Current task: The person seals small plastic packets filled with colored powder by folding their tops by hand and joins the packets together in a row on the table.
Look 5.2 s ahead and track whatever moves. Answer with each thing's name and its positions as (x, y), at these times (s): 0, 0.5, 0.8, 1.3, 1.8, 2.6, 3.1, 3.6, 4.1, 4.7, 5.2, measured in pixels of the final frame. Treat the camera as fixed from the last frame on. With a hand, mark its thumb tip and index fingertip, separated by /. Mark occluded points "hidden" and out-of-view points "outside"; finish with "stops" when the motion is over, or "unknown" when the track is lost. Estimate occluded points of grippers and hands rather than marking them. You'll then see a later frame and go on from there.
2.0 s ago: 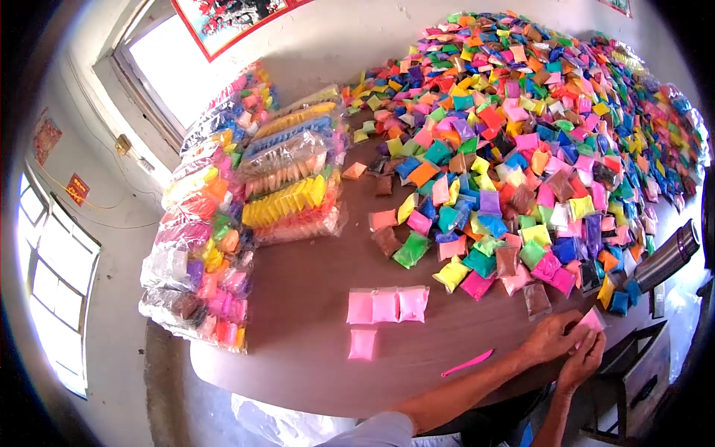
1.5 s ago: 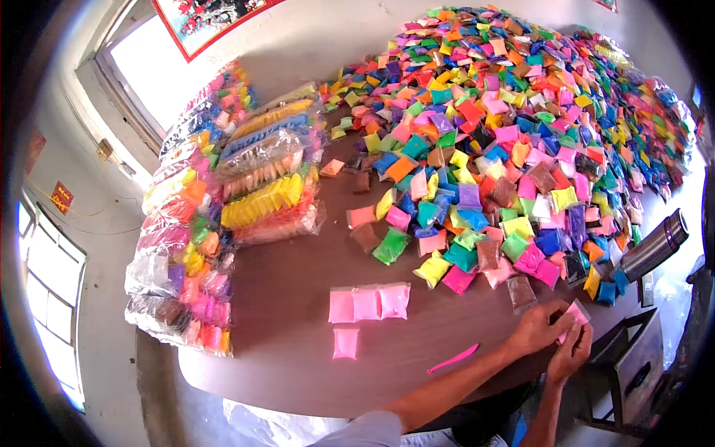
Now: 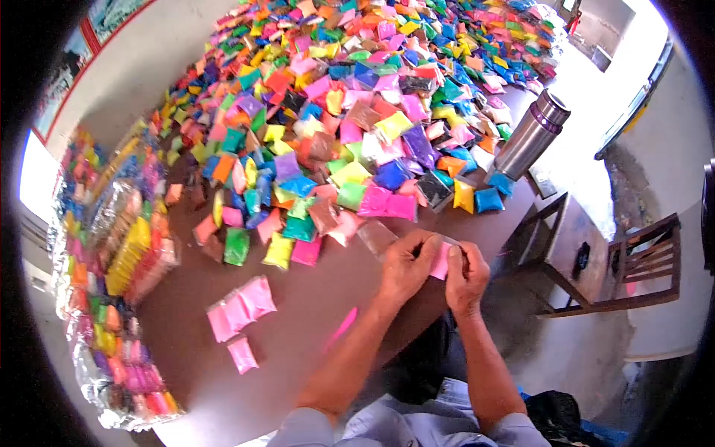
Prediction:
pink powder packet: (441, 260) (434, 258) (391, 310) (399, 322) stops
pink plastic knife tool: (341, 330) (344, 326) (346, 324) (350, 325) (348, 325) (349, 327) (361, 306) (381, 303) (395, 302) (384, 306) (382, 309)
left hand: (434, 240)/(436, 241) (370, 304)/(363, 295) (337, 340)/(332, 335) (340, 339)/(336, 337) (340, 340)/(335, 339) (344, 341)/(340, 334) (356, 314)/(350, 309) (378, 313)/(375, 309) (387, 309)/(384, 302) (378, 316)/(371, 309) (371, 320)/(365, 316)
right hand: (453, 248)/(453, 249) (450, 249)/(449, 247) (403, 296)/(404, 292) (405, 337)/(412, 326) stops

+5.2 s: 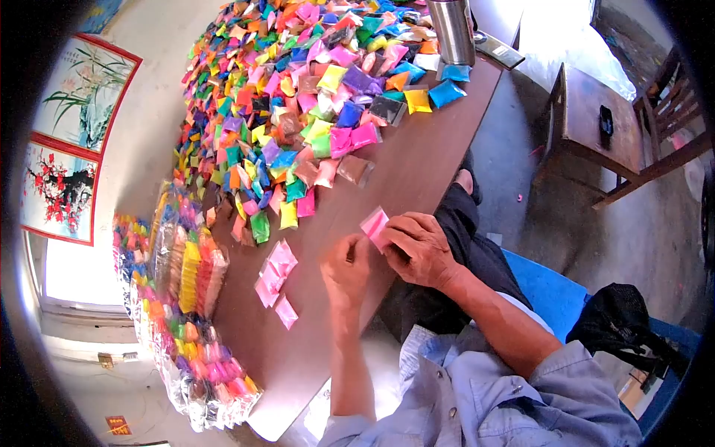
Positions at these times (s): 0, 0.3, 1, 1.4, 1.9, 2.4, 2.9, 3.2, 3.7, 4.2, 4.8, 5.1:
pink plastic knife tool: (372, 228) (359, 226) (359, 232) (356, 235) (372, 218) (379, 220) (375, 232) (359, 226) (357, 233) (358, 236) (356, 237) (369, 243)
left hand: (359, 239)/(357, 238) (351, 237)/(349, 237) (352, 243)/(349, 242) (349, 246)/(346, 246) (364, 226)/(359, 223) (367, 228)/(363, 224) (367, 241)/(362, 237) (352, 236)/(348, 236) (350, 244)/(348, 243) (350, 248)/(348, 247) (350, 250)/(347, 250) (362, 255)/(361, 257)

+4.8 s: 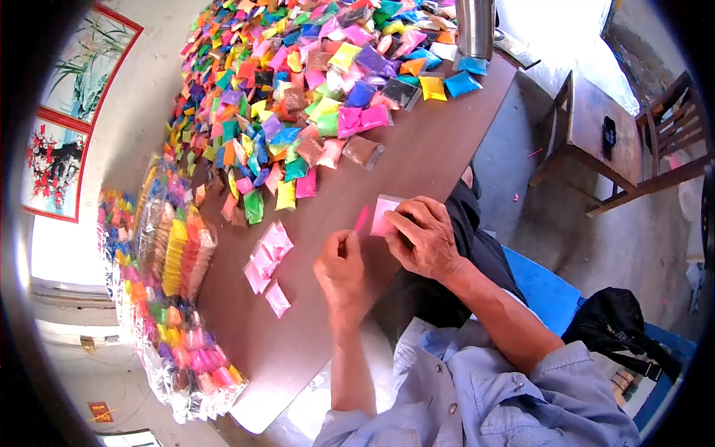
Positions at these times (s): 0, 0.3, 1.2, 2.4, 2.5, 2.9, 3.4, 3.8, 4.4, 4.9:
pink powder packet: (385, 216) (384, 216) (379, 219) (378, 219) (378, 219) (378, 220) (377, 222) (376, 223) (390, 244) (390, 242)
pink plastic knife tool: (361, 222) (375, 229) (368, 236) (365, 231) (347, 224) (371, 232) (370, 229) (349, 230) (382, 237) (383, 241)
left hand: (354, 236)/(351, 236) (367, 241)/(365, 244) (361, 247)/(357, 248) (359, 239)/(358, 242) (345, 237)/(343, 239) (366, 246)/(364, 247) (365, 243)/(361, 245) (342, 246)/(340, 247) (374, 249)/(370, 249) (376, 255)/(373, 254)
right hand: (395, 233)/(393, 216) (397, 229)/(393, 216) (396, 227)/(393, 219) (394, 228)/(392, 219) (393, 228)/(392, 221) (392, 227)/(392, 213) (394, 235)/(395, 219) (390, 232)/(397, 226) (407, 236)/(409, 233) (410, 234)/(410, 231)

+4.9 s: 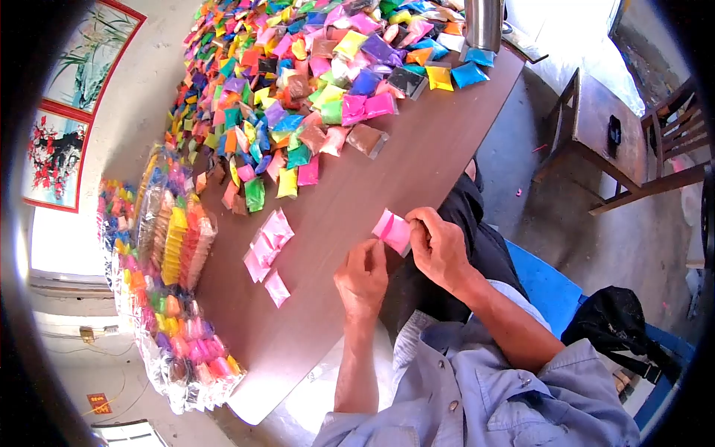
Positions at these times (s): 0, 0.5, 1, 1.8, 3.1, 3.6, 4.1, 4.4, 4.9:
pink plastic knife tool: (385, 230) (388, 233) (392, 233) (391, 216) (363, 227) (379, 229) (365, 207) (388, 216) (384, 224)
left hand: (379, 244)/(375, 244) (381, 248)/(377, 249) (384, 250)/(380, 250) (376, 227)/(374, 225) (357, 242)/(354, 244) (367, 241)/(364, 239) (354, 219)/(352, 218) (371, 224)/(370, 220) (369, 232)/(366, 229)
right hand: (413, 224)/(413, 221) (413, 223)/(413, 220) (416, 221)/(414, 220) (413, 222)/(419, 218) (404, 207)/(401, 199) (392, 256)/(388, 242) stops

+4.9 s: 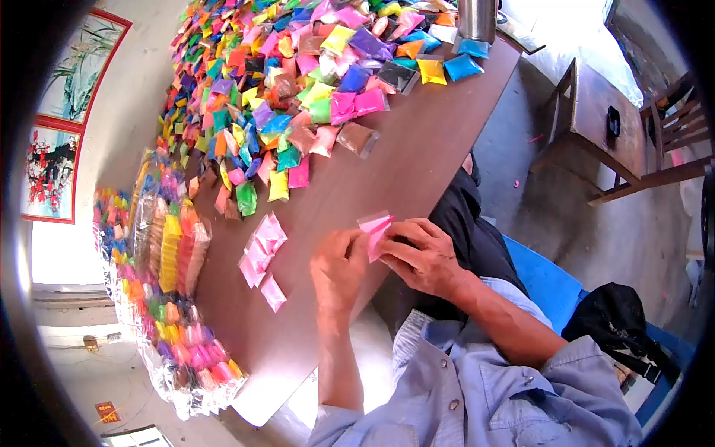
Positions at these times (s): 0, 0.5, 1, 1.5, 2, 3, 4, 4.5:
pink powder packet: (375, 235) (374, 235) (377, 228) (377, 221) (381, 207) (273, 290) stops
pink plastic knife tool: (378, 227) (371, 230) (349, 236) (263, 272) (215, 291) (215, 284) stops
left hand: (362, 237)/(359, 233) (356, 240)/(353, 237) (343, 246)/(340, 247) (258, 304)/(258, 303) (221, 298)/(226, 298) (223, 290)/(226, 290) stops
right hand: (386, 255)/(384, 246) (387, 256)/(385, 248) (391, 245)/(390, 239) (378, 245)/(373, 230) (378, 234)/(371, 220) (270, 307)/(258, 302) (272, 314)/(256, 304) (273, 264)/(263, 255)

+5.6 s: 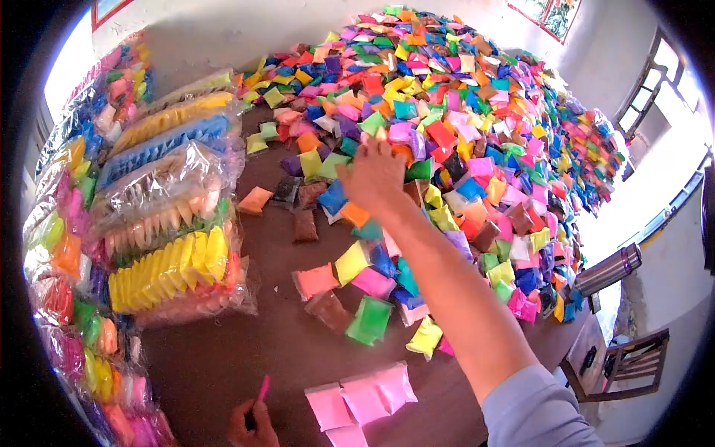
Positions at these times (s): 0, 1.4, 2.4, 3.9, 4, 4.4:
pink plastic knife tool: (263, 391) (254, 387) (279, 411) stops
light pink powder packet: (373, 124) (511, 346) (499, 395) (555, 381) (578, 382) (588, 378)
left hand: (261, 402)/(252, 400) (251, 401)/(247, 398) (501, 397)/(492, 389) (511, 377)/(505, 374) (562, 383)/(557, 382) (561, 384)/(557, 381)
right hand: (342, 164)/(364, 152) (517, 350)/(517, 336) (497, 401)/(496, 389) (550, 385)/(558, 383) (570, 387)/(579, 385) (578, 385)/(589, 383)

